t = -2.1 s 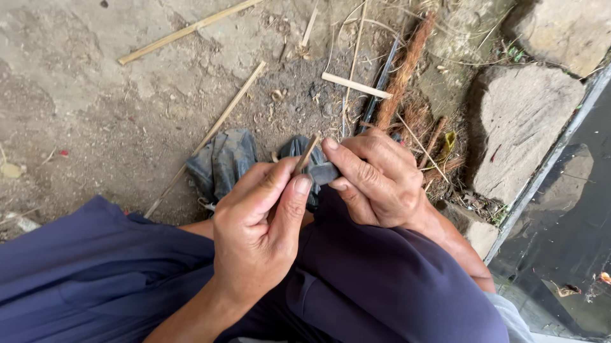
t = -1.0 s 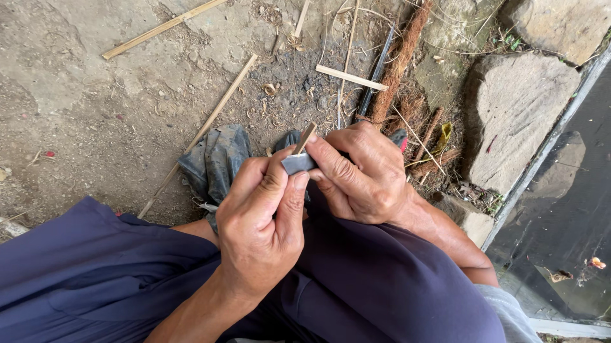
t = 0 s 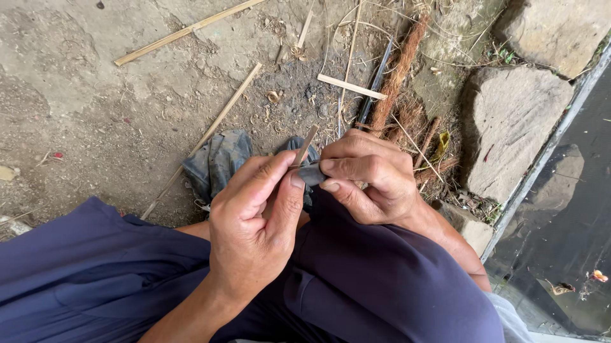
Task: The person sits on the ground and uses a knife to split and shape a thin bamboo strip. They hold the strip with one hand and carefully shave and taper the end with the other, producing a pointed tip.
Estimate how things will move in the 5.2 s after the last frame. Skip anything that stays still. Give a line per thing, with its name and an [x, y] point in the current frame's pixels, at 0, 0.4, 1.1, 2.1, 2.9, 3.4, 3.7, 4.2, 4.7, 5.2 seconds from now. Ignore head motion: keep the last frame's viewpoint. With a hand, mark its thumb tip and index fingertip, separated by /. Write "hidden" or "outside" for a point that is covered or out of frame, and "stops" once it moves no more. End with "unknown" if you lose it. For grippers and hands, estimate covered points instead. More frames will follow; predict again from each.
thin bamboo strip: [299, 158] [300, 159] [301, 154] [303, 147] [297, 165] [304, 151] [303, 144] [291, 151] [299, 159] [306, 172]
short knife with dark handle: [317, 174] [341, 152] [307, 168] [311, 162] [385, 74] [309, 166] [309, 157] [380, 78] [327, 134] [319, 159]
left hand: [298, 176]/[296, 148] [301, 176]/[298, 152] [295, 179]/[295, 150] [300, 177]/[297, 150] [303, 183]/[301, 155] [303, 177]/[304, 149] [300, 177]/[302, 157] [289, 180]/[293, 154] [300, 178]/[302, 149] [308, 188]/[306, 164]
right hand: [322, 185]/[333, 167] [345, 152]/[347, 138] [308, 178]/[315, 153] [319, 172]/[327, 153] [375, 81]/[378, 74] [313, 173]/[319, 151] [311, 167]/[318, 143] [384, 73]/[380, 75] [334, 138]/[332, 139] [326, 164]/[327, 157]

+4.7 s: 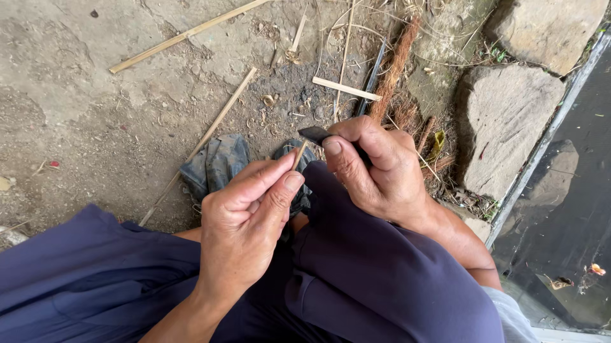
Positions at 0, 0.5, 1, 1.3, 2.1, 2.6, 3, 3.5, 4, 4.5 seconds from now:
thin bamboo strip: [296, 161] [304, 174] [305, 172] [307, 172] [307, 171] [309, 172] [307, 174] [308, 167] [317, 169] [312, 168]
short knife with dark handle: [323, 136] [316, 161] [335, 153] [331, 151] [322, 178] [333, 151] [322, 166] [363, 181] [329, 184] [320, 182]
left hand: [298, 180]/[299, 151] [306, 190]/[303, 166] [305, 191]/[303, 162] [308, 192]/[306, 164] [306, 193]/[305, 170] [309, 193]/[310, 167] [307, 191]/[307, 170] [308, 187]/[307, 162] [309, 193]/[315, 171] [307, 191]/[313, 168]
right hand: [330, 140]/[328, 141] [322, 166]/[324, 159] [343, 156]/[341, 152] [338, 154]/[339, 149] [328, 173]/[327, 160] [338, 155]/[334, 147] [331, 168]/[331, 160] [357, 173]/[354, 153] [330, 174]/[330, 158] [319, 173]/[323, 158]

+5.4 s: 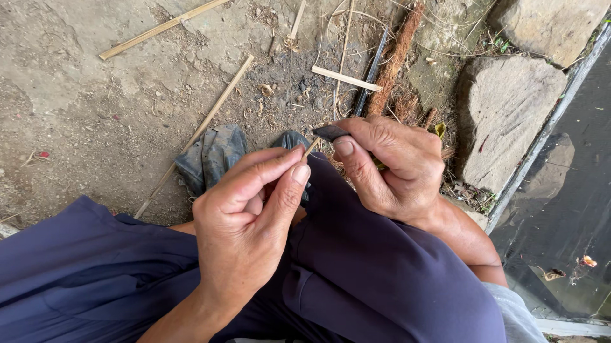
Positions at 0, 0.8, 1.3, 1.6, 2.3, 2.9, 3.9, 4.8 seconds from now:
thin bamboo strip: [306, 154] [305, 160] [304, 160] [308, 154] [317, 164] [315, 158] [311, 151] [308, 153]
short knife with dark handle: [334, 133] [317, 148] [313, 150] [354, 148] [327, 180] [324, 173] [316, 166] [352, 152]
left hand: [302, 173]/[302, 148] [305, 171]/[303, 154] [303, 172]/[299, 157] [305, 171]/[307, 154] [299, 187]/[308, 170] [312, 181]/[314, 163] [299, 177]/[304, 157] [307, 165]/[305, 148]
right hand: [339, 138]/[338, 123] [326, 156]/[322, 144] [322, 160]/[320, 149] [345, 149]/[339, 138] [330, 169]/[328, 152] [323, 158]/[324, 146] [319, 158]/[315, 141] [356, 152]/[346, 132]

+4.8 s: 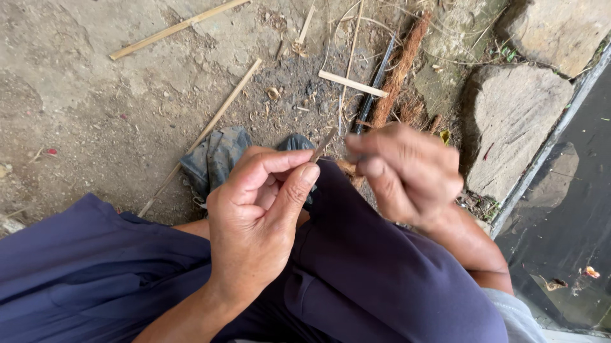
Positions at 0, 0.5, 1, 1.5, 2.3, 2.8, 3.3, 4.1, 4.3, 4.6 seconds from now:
thin bamboo strip: [314, 157] [326, 172] [329, 164] [332, 163] [327, 162] [332, 169] [332, 177] [329, 176] [336, 168] [329, 176]
short knife with dark handle: [358, 158] [340, 162] [346, 183] [346, 178] [337, 177] [367, 144] [356, 163] [359, 157] [342, 171] [355, 162]
left hand: [313, 169]/[311, 153] [320, 182]/[322, 169] [322, 181]/[323, 165] [324, 184]/[326, 164] [321, 183]/[318, 169] [325, 185]/[327, 170] [326, 190]/[327, 174] stops
right hand: [362, 158]/[353, 138] [343, 160]/[342, 146] [347, 177]/[348, 153] [344, 169]/[346, 152] [332, 165]/[337, 155] [365, 146]/[363, 132] [356, 160]/[354, 148] [355, 159]/[350, 146] [349, 170]/[342, 153] [358, 161]/[358, 142]

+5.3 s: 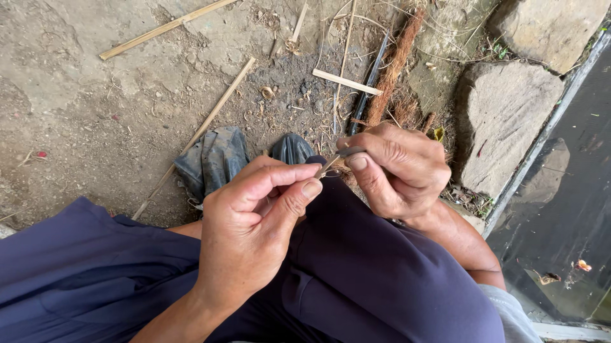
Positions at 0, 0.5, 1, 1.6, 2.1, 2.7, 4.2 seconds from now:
thin bamboo strip: [322, 171] [325, 167] [328, 169] [296, 148] [297, 147] [302, 153] [307, 154]
short knife with dark handle: [354, 151] [342, 184] [336, 184] [376, 140] [356, 138] [330, 134] [323, 169]
left hand: [317, 187]/[319, 169] [318, 183]/[318, 163] [320, 188]/[321, 173] [298, 163]/[286, 149] [296, 159]/[290, 147] [294, 170]/[296, 153] [297, 171]/[305, 155]
right hand: [348, 150]/[345, 141] [347, 173]/[348, 155] [330, 173]/[336, 159] [342, 145]/[345, 131] [326, 141]/[325, 138] [333, 134]/[338, 129] [325, 160]/[321, 128]

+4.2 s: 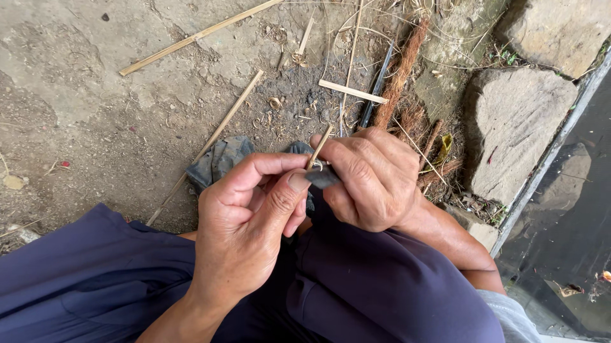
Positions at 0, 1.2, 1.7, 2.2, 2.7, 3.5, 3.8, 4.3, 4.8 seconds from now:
short knife with dark handle: [327, 177] [317, 173] [359, 137] [335, 169] [319, 173] [336, 163] [321, 171] [341, 155] [332, 134]
left hand: [302, 179]/[310, 164] [306, 178]/[302, 169] [306, 173]/[299, 157] [305, 178]/[298, 156] [305, 185]/[308, 164] [300, 181]/[307, 160] [304, 186]/[313, 166] stops
right hand: [330, 168]/[325, 137] [319, 170]/[311, 137] [338, 146]/[329, 131] [334, 175]/[328, 122] [318, 181]/[314, 132] [338, 173]/[341, 129] [320, 179]/[324, 150] [343, 157]/[339, 130] [338, 130]/[337, 103]

